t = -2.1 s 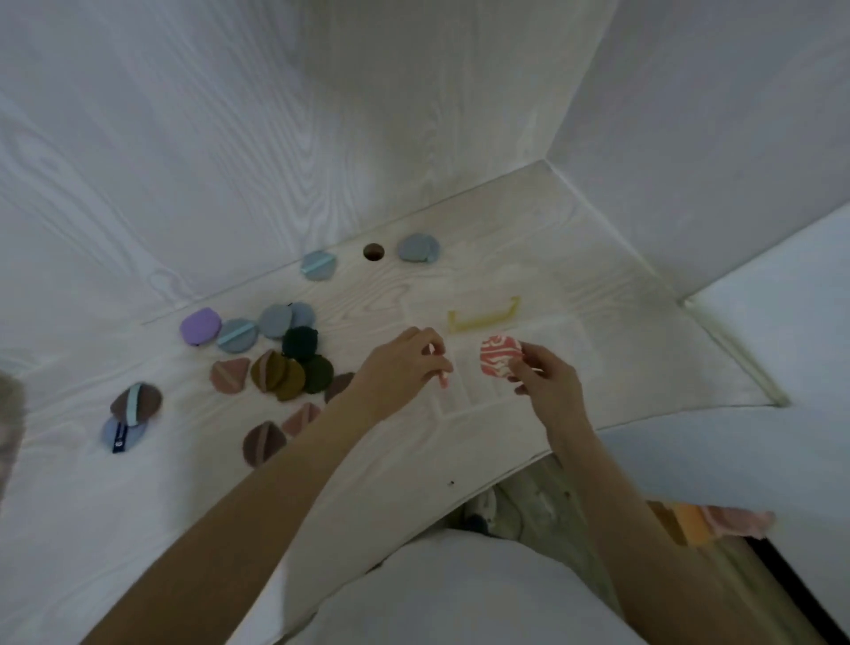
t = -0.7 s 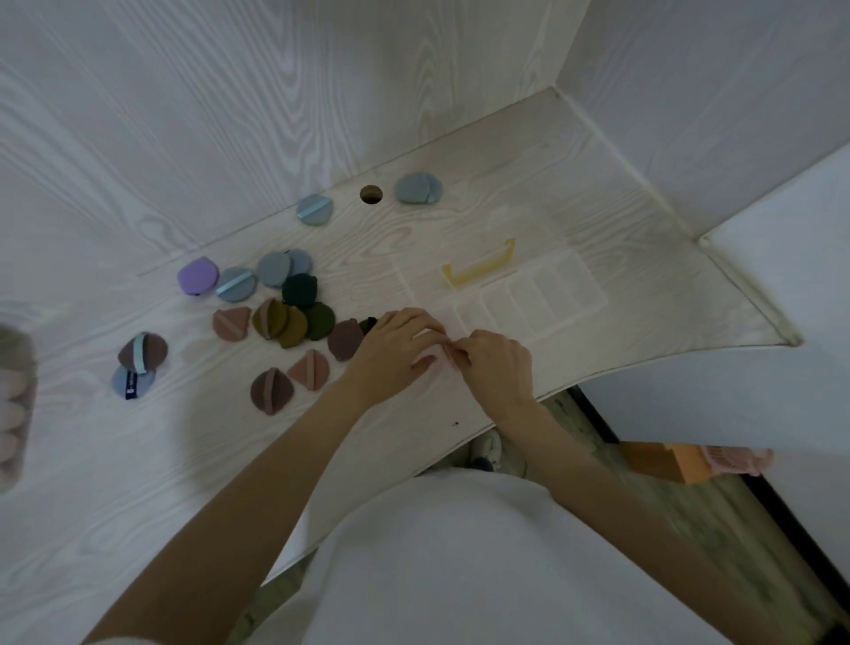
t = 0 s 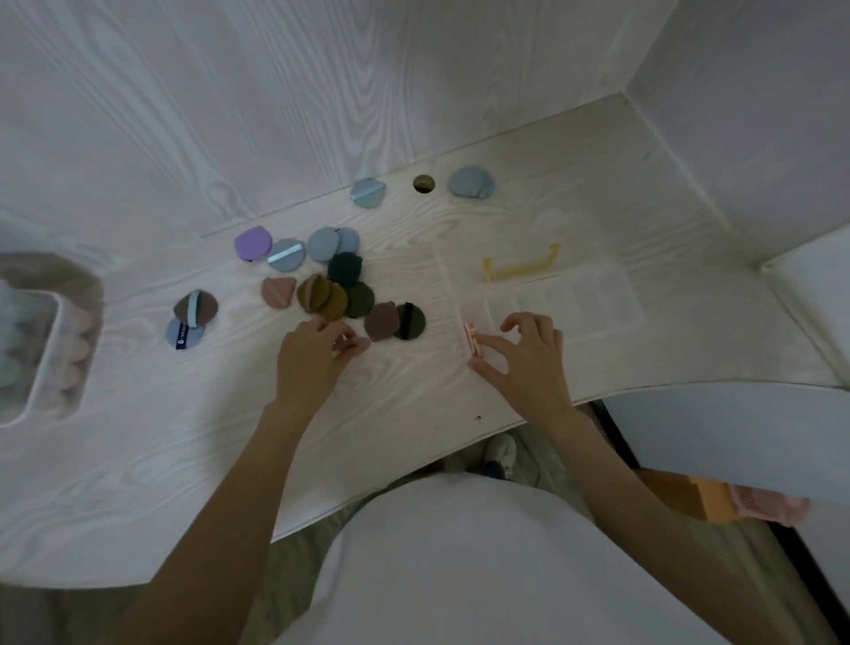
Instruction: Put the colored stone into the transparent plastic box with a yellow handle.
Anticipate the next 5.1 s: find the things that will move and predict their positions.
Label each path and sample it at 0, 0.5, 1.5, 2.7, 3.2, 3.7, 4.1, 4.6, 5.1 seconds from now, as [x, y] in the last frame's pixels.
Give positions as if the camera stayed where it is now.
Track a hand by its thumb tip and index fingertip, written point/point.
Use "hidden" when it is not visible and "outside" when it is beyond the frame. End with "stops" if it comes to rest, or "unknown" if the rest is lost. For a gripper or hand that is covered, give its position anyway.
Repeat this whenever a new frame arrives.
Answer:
dusty pink puff with strap: [351, 344] [483, 321] [485, 335] hidden [488, 345] [488, 345] [488, 345] hidden hidden
dusty pink teardrop puff: [278, 291] [278, 291] [278, 291] [274, 290] [508, 313] [509, 311] [508, 316] [484, 339] [486, 342]
left hand: [359, 344]/[347, 338] [473, 314]/[481, 310] [476, 323]/[476, 317] [264, 295]/[258, 288] [485, 315]/[489, 291] [477, 350]/[475, 332] [477, 349]/[480, 334] [474, 347]/[468, 338] [479, 321]/[474, 332]
right hand: [471, 354]/[479, 337] [476, 352]/[484, 337] [484, 339]/[490, 345] [439, 330]/[444, 301] [519, 310]/[521, 310] [510, 311]/[523, 323] [511, 316]/[522, 329] [489, 348]/[499, 359] [497, 324]/[495, 324]

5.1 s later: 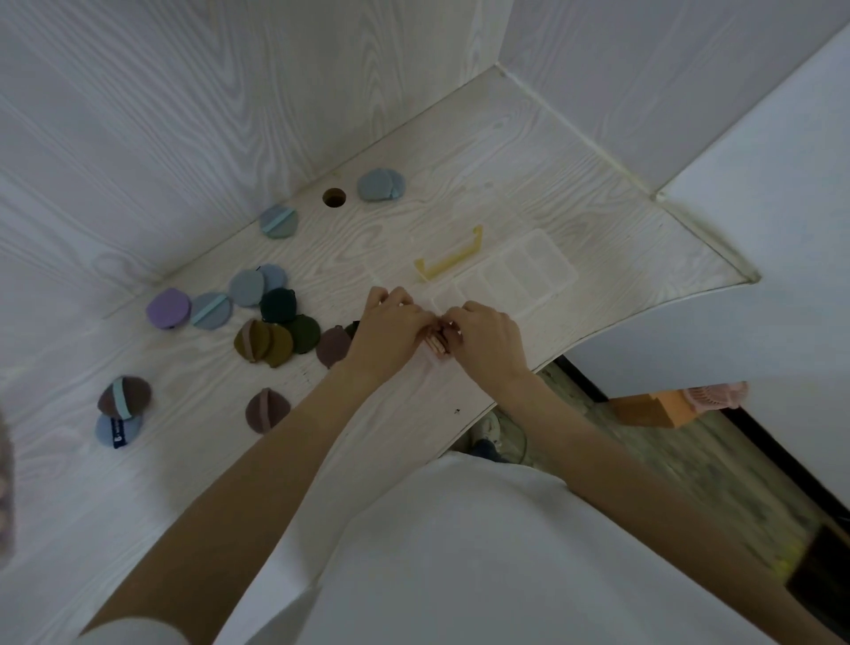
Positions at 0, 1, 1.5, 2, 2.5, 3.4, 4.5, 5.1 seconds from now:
blue puff with light blue strap: [210, 310] [210, 310] [210, 310] [210, 310] [215, 311] [455, 322] [448, 328] [448, 328]
gray-blue round puff: [246, 287] [246, 287] [246, 287] [246, 287] [246, 314] [510, 301] [450, 327] [455, 326]
blue puff with dark strap: [272, 278] [272, 278] [272, 278] [272, 278] [272, 278] [272, 278] [272, 278] [306, 299]
left hand: [430, 321]/[428, 332] [417, 322]/[414, 323] [389, 339]/[391, 329] [188, 395]/[172, 379] [209, 328]/[205, 305] [445, 324]/[452, 319] [435, 313]/[431, 306] [301, 301]/[283, 278]
right hand: [447, 319]/[446, 318] [448, 342]/[445, 334] [438, 328]/[436, 323] [267, 321]/[254, 299] [254, 301]/[256, 291] [520, 301]/[521, 294] [458, 327]/[458, 324] [378, 227]/[367, 215]

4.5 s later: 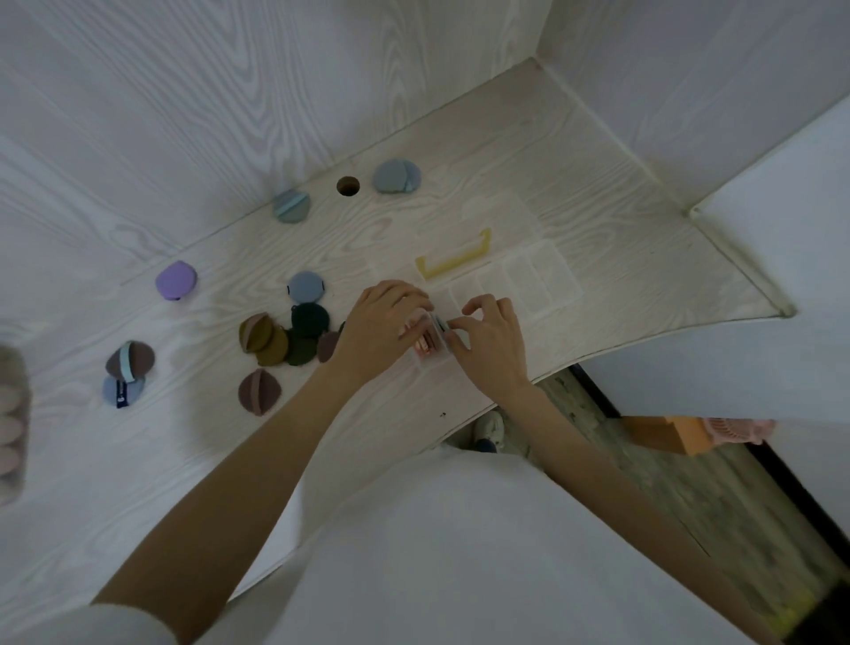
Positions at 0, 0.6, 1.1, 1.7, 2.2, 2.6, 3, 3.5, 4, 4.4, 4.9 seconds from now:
blue puff with dark strap: [305, 287] [309, 286] [310, 287] [438, 304] [450, 323] [457, 334] [453, 332] [453, 334] [440, 323] stops
gray-blue round puff: [392, 177] [392, 177] [384, 192] [486, 289] [502, 311] [499, 312] [487, 317] [467, 310] [451, 322] [455, 330] [451, 330]
left hand: [427, 316]/[427, 307] [302, 288]/[288, 263] [303, 283]/[301, 274] [430, 298]/[434, 297] [437, 311]/[444, 310] [447, 325]/[457, 310] [447, 327]/[448, 328] [442, 337]/[441, 329] [452, 332]/[432, 321] [438, 321]/[434, 317] [436, 324]/[426, 321]
right hand: [452, 331]/[453, 328] [382, 221]/[373, 208] [387, 199]/[383, 191] [493, 287]/[493, 262] [513, 308]/[519, 284] [506, 310]/[509, 298] [493, 316]/[496, 302] [470, 313]/[477, 300] [467, 327]/[470, 336] [471, 332]/[464, 308] [461, 325]/[456, 316]

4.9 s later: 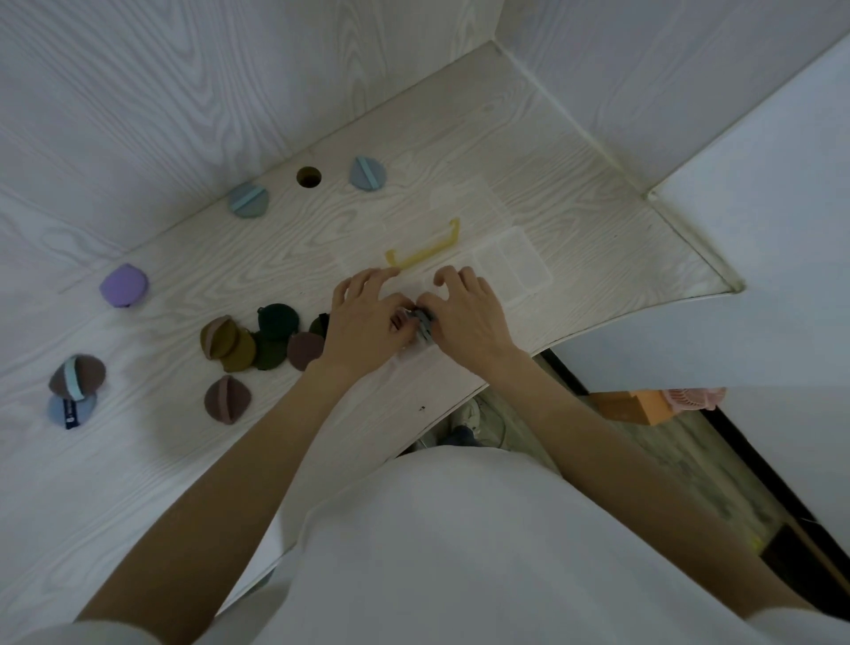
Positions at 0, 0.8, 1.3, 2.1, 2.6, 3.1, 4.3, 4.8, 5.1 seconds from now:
blue teardrop puff with light strap: [367, 173] [367, 173] [367, 173] [348, 185] [336, 192] [455, 268] [451, 317] stops
blue teardrop puff with light strap: [247, 199] [247, 199] [247, 199] [247, 199] [259, 196] [357, 251] [439, 317] stops
left hand: [411, 319]/[400, 316] [431, 328]/[406, 311] [411, 308]/[400, 295] [232, 228]/[214, 203] [247, 199]/[244, 196] [353, 254]/[357, 237] [432, 312]/[429, 310] [367, 305]/[378, 293] [153, 403]/[156, 393]
right hand: [436, 318]/[430, 309] [447, 317]/[430, 293] [435, 316]/[424, 299] [347, 186]/[331, 162] [336, 198]/[324, 186] [459, 260]/[460, 230] [455, 312]/[456, 311] [447, 307]/[437, 304] [278, 359]/[261, 354]

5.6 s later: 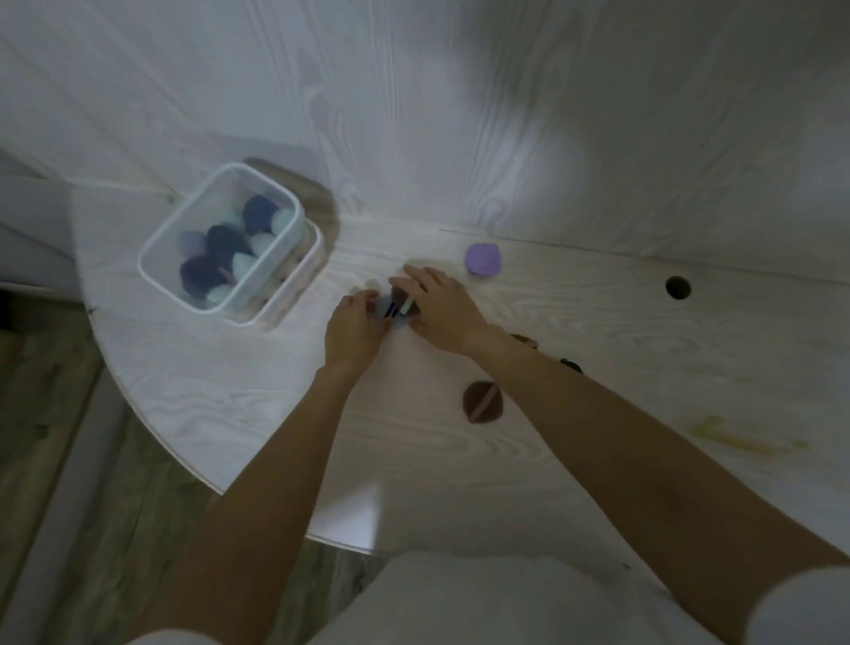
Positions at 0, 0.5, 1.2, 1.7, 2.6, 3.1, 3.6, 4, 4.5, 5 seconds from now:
blue puff with black lettered strap: [389, 310] [408, 330] [796, 534] [800, 537] [780, 545] [762, 526] [752, 530] [745, 539] [757, 534] [767, 534]
brown puff with light blue strap: [405, 297] [481, 307] outside outside outside [825, 564] [815, 558] [824, 545] [767, 529] [775, 534]
left hand: [391, 315]/[376, 303] [405, 335]/[395, 323] [791, 518]/[808, 522] [810, 520]/[805, 522] [789, 526]/[787, 530] [760, 504]/[775, 514] [762, 510]/[772, 512] [767, 524]/[755, 508] [744, 532]/[738, 508] [651, 456]/[657, 445]
right hand: [413, 316]/[396, 278] [472, 315]/[477, 296] outside outside outside [832, 575]/outside [820, 567]/[846, 547] [828, 554]/outside [776, 545]/[762, 537] [796, 544]/[783, 519]

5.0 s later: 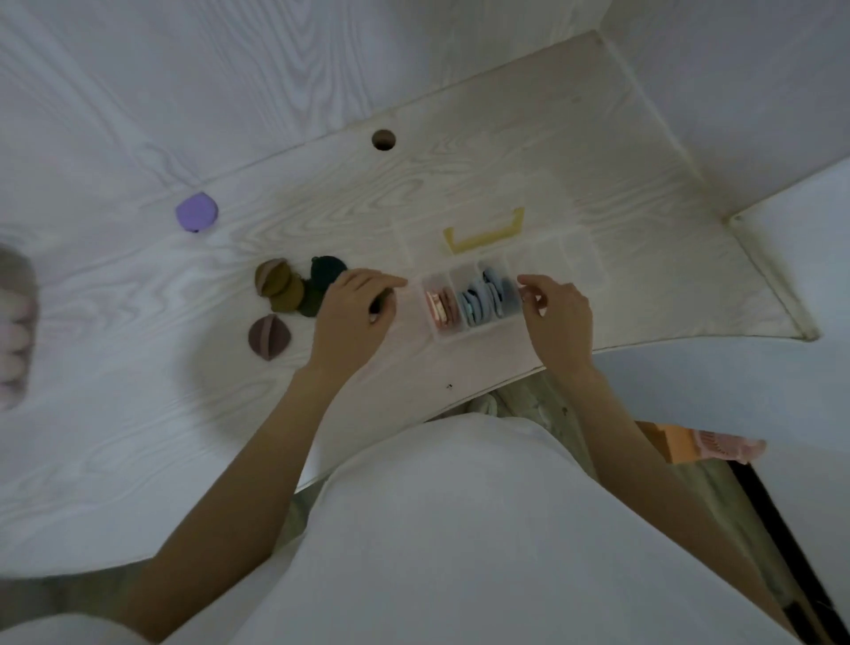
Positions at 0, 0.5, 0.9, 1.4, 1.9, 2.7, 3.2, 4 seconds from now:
brown puff with brown strap: [270, 336] [266, 334] [261, 340] [528, 264] [538, 286] [529, 285] hidden hidden
plain brown puff: [347, 307] [343, 309] [366, 304] [596, 296] [597, 280] [535, 286] hidden hidden
dark teal green puff: [327, 270] [327, 270] [327, 270] [327, 270] [327, 270] [327, 270] [327, 270] [393, 265]
olive green puff with black strap: [377, 305] [377, 305] [377, 305] [377, 305] [377, 305] [377, 305] [377, 305] [506, 282]
left hand: [390, 292]/[398, 280] [273, 332]/[251, 305] [275, 341]/[263, 335] [526, 258]/[532, 256] [538, 279]/[538, 276] [519, 285]/[513, 285] [339, 276]/[346, 261] [387, 268]/[393, 253]
right hand: [531, 288]/[522, 277] [352, 310]/[341, 284] [359, 300]/[363, 273] [604, 295]/[608, 285] [604, 279]/[605, 269] [542, 275]/[533, 283] [472, 264]/[462, 253] [500, 273]/[515, 271]

